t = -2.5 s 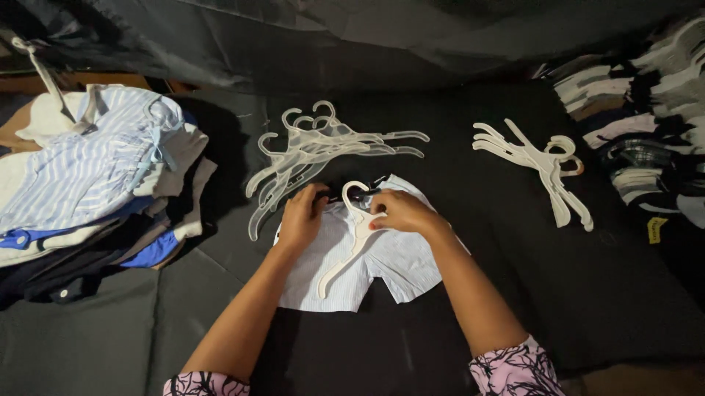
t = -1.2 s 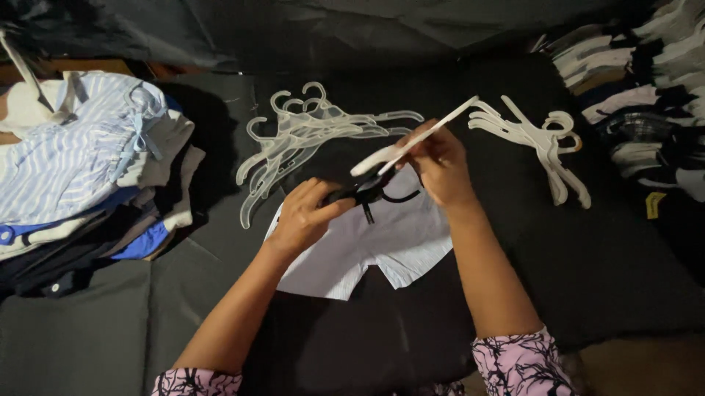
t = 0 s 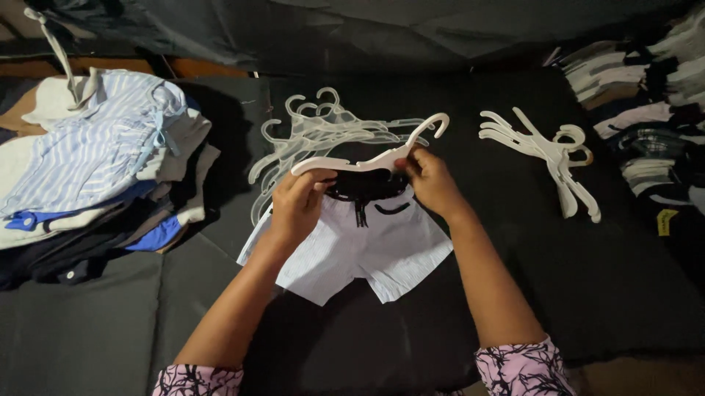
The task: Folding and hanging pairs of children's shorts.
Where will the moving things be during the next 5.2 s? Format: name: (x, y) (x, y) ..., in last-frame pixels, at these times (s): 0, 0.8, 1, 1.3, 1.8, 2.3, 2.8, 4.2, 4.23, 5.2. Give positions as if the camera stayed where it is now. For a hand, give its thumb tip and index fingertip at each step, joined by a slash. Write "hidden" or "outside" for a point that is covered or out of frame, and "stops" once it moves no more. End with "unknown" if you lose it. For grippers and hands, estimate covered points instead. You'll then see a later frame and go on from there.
pale blue shorts with black waistband: (355, 236) (370, 218) (370, 216) (366, 220) (371, 228) (367, 198) (358, 209) (374, 198) (374, 198) (354, 178)
white plastic hanger: (391, 158) (421, 147) (418, 148) (391, 172) (382, 167) (335, 123) (360, 140) (394, 122) (393, 122) (334, 79)
left hand: (324, 177)/(335, 174) (313, 172)/(312, 168) (309, 172)/(308, 165) (324, 179)/(329, 175) (347, 195)/(347, 156) (306, 168)/(296, 134) (332, 178)/(321, 155) (299, 167)/(300, 165) (296, 165)/(300, 166) (261, 142)/(267, 153)
right hand: (398, 165)/(398, 165) (425, 146)/(432, 156) (425, 147)/(428, 156) (405, 179)/(400, 176) (387, 167)/(398, 166) (440, 180)/(444, 141) (408, 159)/(422, 148) (433, 136)/(441, 145) (436, 139)/(442, 148) (433, 161)/(459, 117)

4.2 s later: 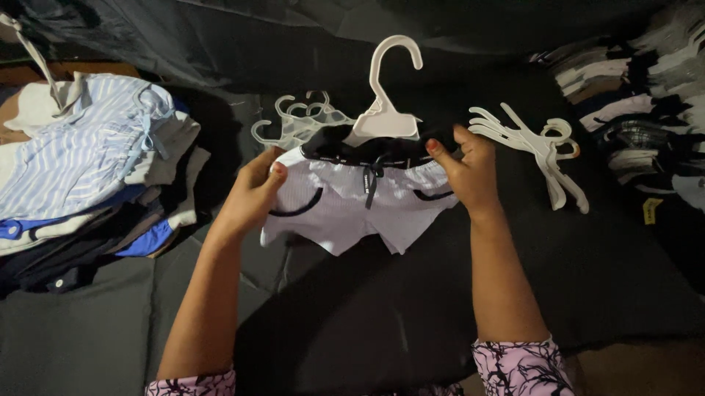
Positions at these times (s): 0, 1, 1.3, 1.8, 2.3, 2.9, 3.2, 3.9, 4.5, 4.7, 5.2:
pale blue shorts with black waistband: (366, 196) (346, 176) (340, 176) (357, 192) (372, 198) (526, 186) (674, 218) outside outside outside outside
white plastic hanger: (383, 120) (324, 78) (361, 107) (385, 124) (409, 136) (605, 110) outside outside outside outside outside
left hand: (288, 165)/(292, 165) (252, 142)/(259, 154) (283, 155)/(285, 168) (302, 164)/(298, 179) (322, 171)/(315, 185) (389, 173)/(381, 168) (468, 172)/(468, 168) (555, 261)/(566, 251) (545, 261)/(558, 254) (543, 257)/(555, 257) (543, 260)/(554, 259)
right hand: (426, 136)/(432, 145) (423, 159)/(449, 114) (409, 155)/(439, 98) (410, 158)/(422, 128) (424, 160)/(439, 143) (594, 138)/(624, 137) outside outside outside outside outside

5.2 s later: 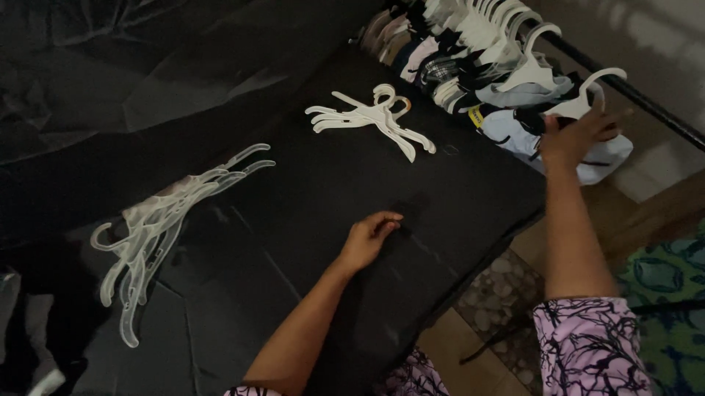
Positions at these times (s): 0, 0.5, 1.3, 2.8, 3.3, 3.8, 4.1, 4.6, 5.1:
pale blue shorts with black waistband: (545, 143) (535, 116) (324, 188) stops
white plastic hanger: (573, 107) (528, 73) (520, 77) hidden hidden hidden hidden hidden hidden
blue and white striped shorts: outside outside outside outside outside outside outside (202, 304) (195, 307)
left hand: (394, 223)/(401, 217) (392, 225)/(399, 219) (387, 228)/(388, 224) (115, 297)/(100, 287) outside outside outside (231, 314)/(224, 279) (252, 315)/(238, 282)
right hand: (551, 117)/(601, 92) (493, 80)/(541, 70) (448, 118)/(497, 97) (239, 269)/(235, 255) (239, 266)/(231, 254) (239, 266)/(229, 254) (237, 267)/(234, 250) (281, 185)/(279, 182) (258, 300)/(237, 268)

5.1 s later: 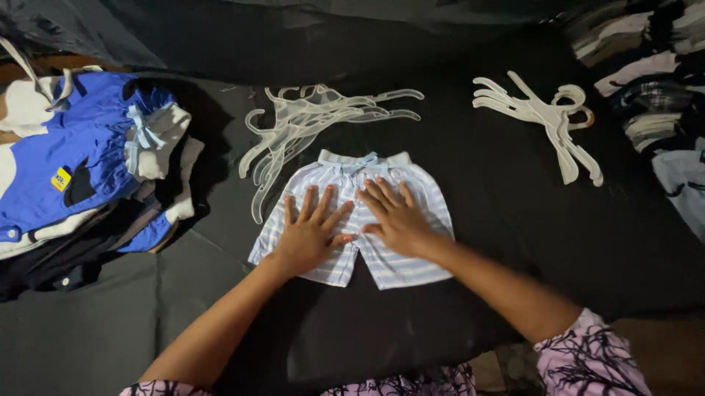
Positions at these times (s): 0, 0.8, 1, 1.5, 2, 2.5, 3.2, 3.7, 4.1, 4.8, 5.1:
blue and white striped shorts: (355, 218) (355, 218) (355, 218) (355, 218) (355, 218) (355, 218) (393, 202) (351, 213) stops
left hand: (351, 240)/(353, 204) (351, 242)/(356, 200) (344, 242)/(345, 205) (348, 268)/(355, 230) (370, 250)/(365, 198) (377, 247)/(371, 196) (344, 194)/(346, 178) (306, 174)/(315, 172) (317, 192)/(310, 160) (348, 224)/(343, 183) (344, 246)/(336, 189)
right hand: (361, 230)/(357, 191) (395, 209)/(393, 177) (393, 213)/(396, 180) (401, 230)/(398, 194) (365, 223)/(365, 189) (432, 195)/(449, 176) (469, 175)/(467, 145) (331, 236)/(316, 210) (330, 220)/(332, 179) (348, 205)/(349, 170) (340, 232)/(340, 192)

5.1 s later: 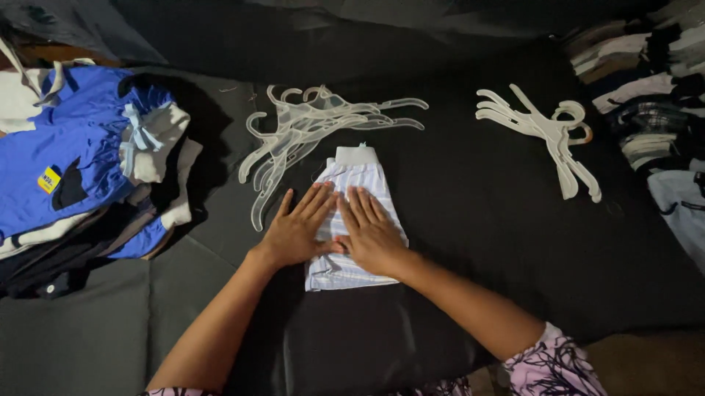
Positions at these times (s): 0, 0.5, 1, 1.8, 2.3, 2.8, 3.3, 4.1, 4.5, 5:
blue and white striped shorts: (354, 222) (354, 222) (354, 222) (355, 219) (356, 205) (361, 217) (368, 212) stops
left hand: (342, 253)/(335, 195) (342, 255)/(335, 198) (342, 247)/(333, 197) (358, 197)/(344, 178) (349, 193)/(351, 174) (333, 190)/(309, 147) (367, 249)/(353, 193) (351, 260)/(342, 205) (370, 247)/(353, 187) (346, 255)/(342, 198)
right hand: (339, 239)/(340, 198) (356, 249)/(349, 214) (356, 234)/(352, 200) (371, 197)/(380, 182) (382, 195)/(412, 152) (403, 186)/(409, 171) (350, 218)/(342, 185) (351, 241)/(350, 202) (352, 214)/(351, 179) (387, 203)/(390, 187)

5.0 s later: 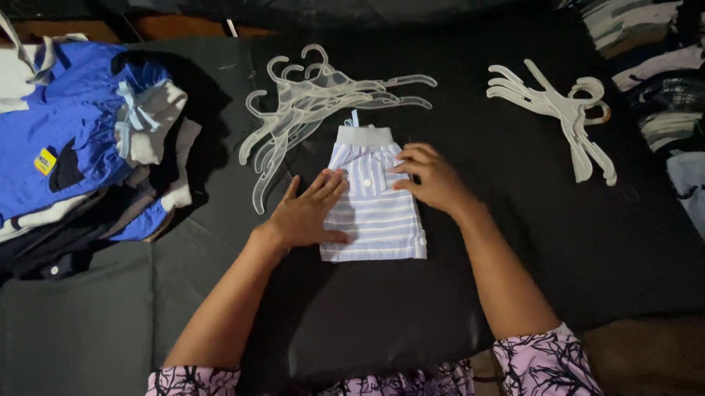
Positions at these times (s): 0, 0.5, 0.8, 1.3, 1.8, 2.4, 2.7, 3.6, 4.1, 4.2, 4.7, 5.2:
blue and white striped shorts: (371, 198) (371, 198) (371, 198) (372, 200) (362, 202) (348, 191) (361, 188) (368, 185) stops
left hand: (348, 242)/(345, 184) (387, 248)/(373, 193) (370, 263)/(383, 221) (369, 209)/(367, 185) (338, 186)/(337, 169) (296, 188)/(294, 149) (283, 190)/(279, 157) (358, 262)/(367, 194) (366, 231)/(369, 218) (362, 265)/(368, 224) (363, 227)/(365, 185) (350, 202)/(343, 164)
right hand: (392, 189)/(395, 172) (364, 192)/(359, 161) (388, 180)/(387, 163) (390, 165)/(402, 154) (369, 189)/(359, 177) (377, 190)/(375, 189) (393, 177)/(397, 178) (390, 177)/(392, 148) (388, 177)/(391, 147) (389, 176)/(391, 147) (384, 181)/(388, 144) (392, 169)/(397, 138)

